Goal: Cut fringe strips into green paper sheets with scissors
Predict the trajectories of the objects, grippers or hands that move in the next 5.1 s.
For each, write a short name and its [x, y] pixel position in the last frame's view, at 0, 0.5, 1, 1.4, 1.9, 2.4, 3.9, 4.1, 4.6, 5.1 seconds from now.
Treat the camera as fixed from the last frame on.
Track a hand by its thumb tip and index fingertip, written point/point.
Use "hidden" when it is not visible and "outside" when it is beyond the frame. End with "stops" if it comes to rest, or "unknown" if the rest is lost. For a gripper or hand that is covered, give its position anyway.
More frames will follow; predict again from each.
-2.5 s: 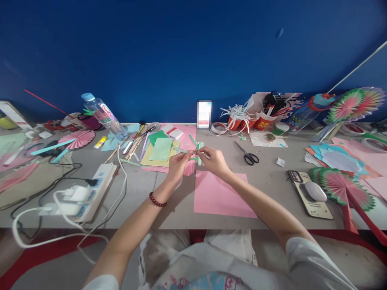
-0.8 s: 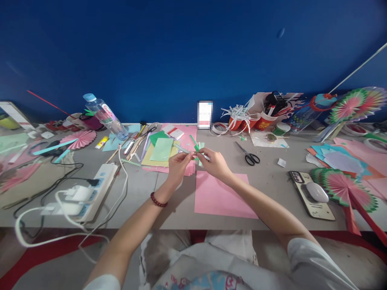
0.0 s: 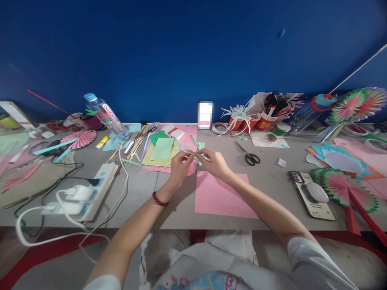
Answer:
light green paper strip: [187, 151] [189, 151] [188, 150] [189, 151] [186, 151] [186, 151] [191, 153] [190, 153] [193, 157] [199, 161]
left hand: [194, 154]/[195, 154] [191, 150]/[190, 152] [191, 150]/[189, 153] [189, 149]/[190, 154] [194, 152]/[193, 154] [193, 151]/[192, 154] [183, 147]/[185, 153] [183, 148]/[184, 152] [199, 158]/[199, 156] [203, 162]/[203, 161]
right hand: [198, 155]/[196, 157] [199, 154]/[198, 157] [199, 153]/[198, 157] [200, 154]/[198, 157] [199, 154]/[197, 156] [199, 154]/[198, 155] [200, 153]/[198, 150] [200, 154]/[197, 146] [201, 154]/[197, 150] [206, 161]/[206, 164]

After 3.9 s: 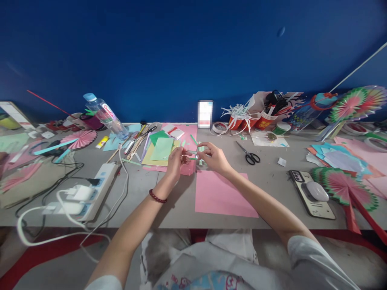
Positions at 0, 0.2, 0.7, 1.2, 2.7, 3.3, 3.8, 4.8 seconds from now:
black-handled scissors: [249, 155] [249, 155] [249, 155] [249, 155] [247, 155] [241, 151] [213, 169] [214, 170]
thin tape roll: [203, 163] [203, 163] [202, 160] [204, 160] [205, 151] [200, 149] [191, 147] [201, 150]
light green paper strip: [190, 152] [190, 152] [193, 156] [199, 160] [196, 157] [189, 152] [188, 153] [195, 156]
left hand: [183, 146]/[185, 152] [183, 147]/[184, 152] [199, 158]/[199, 155] [203, 162]/[203, 161] [198, 157]/[200, 162] [189, 149]/[191, 157] [188, 148]/[186, 158] [197, 158]/[198, 165]
right hand: [200, 153]/[197, 149] [200, 154]/[197, 146] [201, 154]/[197, 150] [206, 160]/[206, 164] [252, 155]/[254, 155] [243, 152]/[243, 155] [218, 173]/[217, 178] [219, 174]/[214, 178]

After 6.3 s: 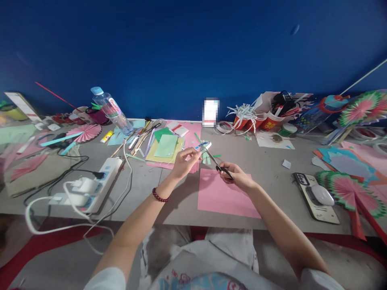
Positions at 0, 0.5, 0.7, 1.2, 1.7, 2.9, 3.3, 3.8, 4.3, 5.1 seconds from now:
black-handled scissors: [218, 165] [218, 165] [218, 165] [218, 166] [218, 165] [218, 166] [220, 167] [236, 156] [238, 153] [227, 159]
thin tape roll: [204, 147] [204, 147] [204, 147] [204, 147] [205, 147] [205, 148] [206, 149] [234, 156] [225, 151] [247, 146]
light green paper strip: [198, 151] [198, 151] [198, 152] [198, 151] [198, 152] [199, 152] [199, 153] [208, 154] [204, 157] hidden
pink paper sheet: [228, 193] [228, 193] [228, 193] [228, 193] [228, 193] [228, 193] [228, 193] [228, 193] [228, 193] [227, 183]
left hand: [201, 153]/[200, 161] [202, 153]/[200, 161] [202, 153]/[200, 162] [202, 153]/[200, 162] [201, 154]/[201, 162] [201, 154]/[201, 161] [201, 154]/[200, 162] [204, 156]/[202, 164] [205, 156]/[205, 165] [217, 176]/[218, 175]
right hand: [220, 172]/[220, 172] [220, 172]/[221, 172] [219, 172]/[220, 172] [219, 172]/[221, 172] [219, 172]/[221, 173] [220, 173]/[222, 173] [223, 173]/[221, 173] [231, 157]/[236, 157] [233, 157]/[240, 153] [229, 165]/[231, 160]

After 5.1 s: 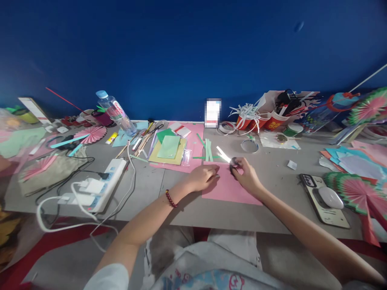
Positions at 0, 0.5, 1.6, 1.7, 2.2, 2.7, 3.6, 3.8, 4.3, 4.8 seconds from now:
black-handled scissors: [230, 160] [227, 150] [217, 151] stops
light green paper strip: hidden hidden [212, 163] [213, 162] [220, 155] [223, 159] [219, 157] [221, 161] [216, 165] [219, 161]
pink paper sheet: [230, 184] [226, 167] stops
left hand: [219, 177]/[221, 176] [203, 162]/[203, 165] [214, 162]/[213, 168] [213, 163]/[213, 168] [209, 159]/[207, 164] [211, 163]/[212, 168] [210, 163]/[210, 168] [214, 171]/[215, 175] [219, 169]/[216, 180] [215, 166]/[212, 178]
right hand: [232, 166]/[234, 161] [226, 154]/[229, 149] [213, 160]/[214, 166] [214, 160]/[216, 165] [232, 151]/[226, 154] [217, 160]/[217, 162] [232, 149]/[230, 151] [233, 149]/[230, 151] [216, 162]/[218, 166] [226, 153]/[227, 157]

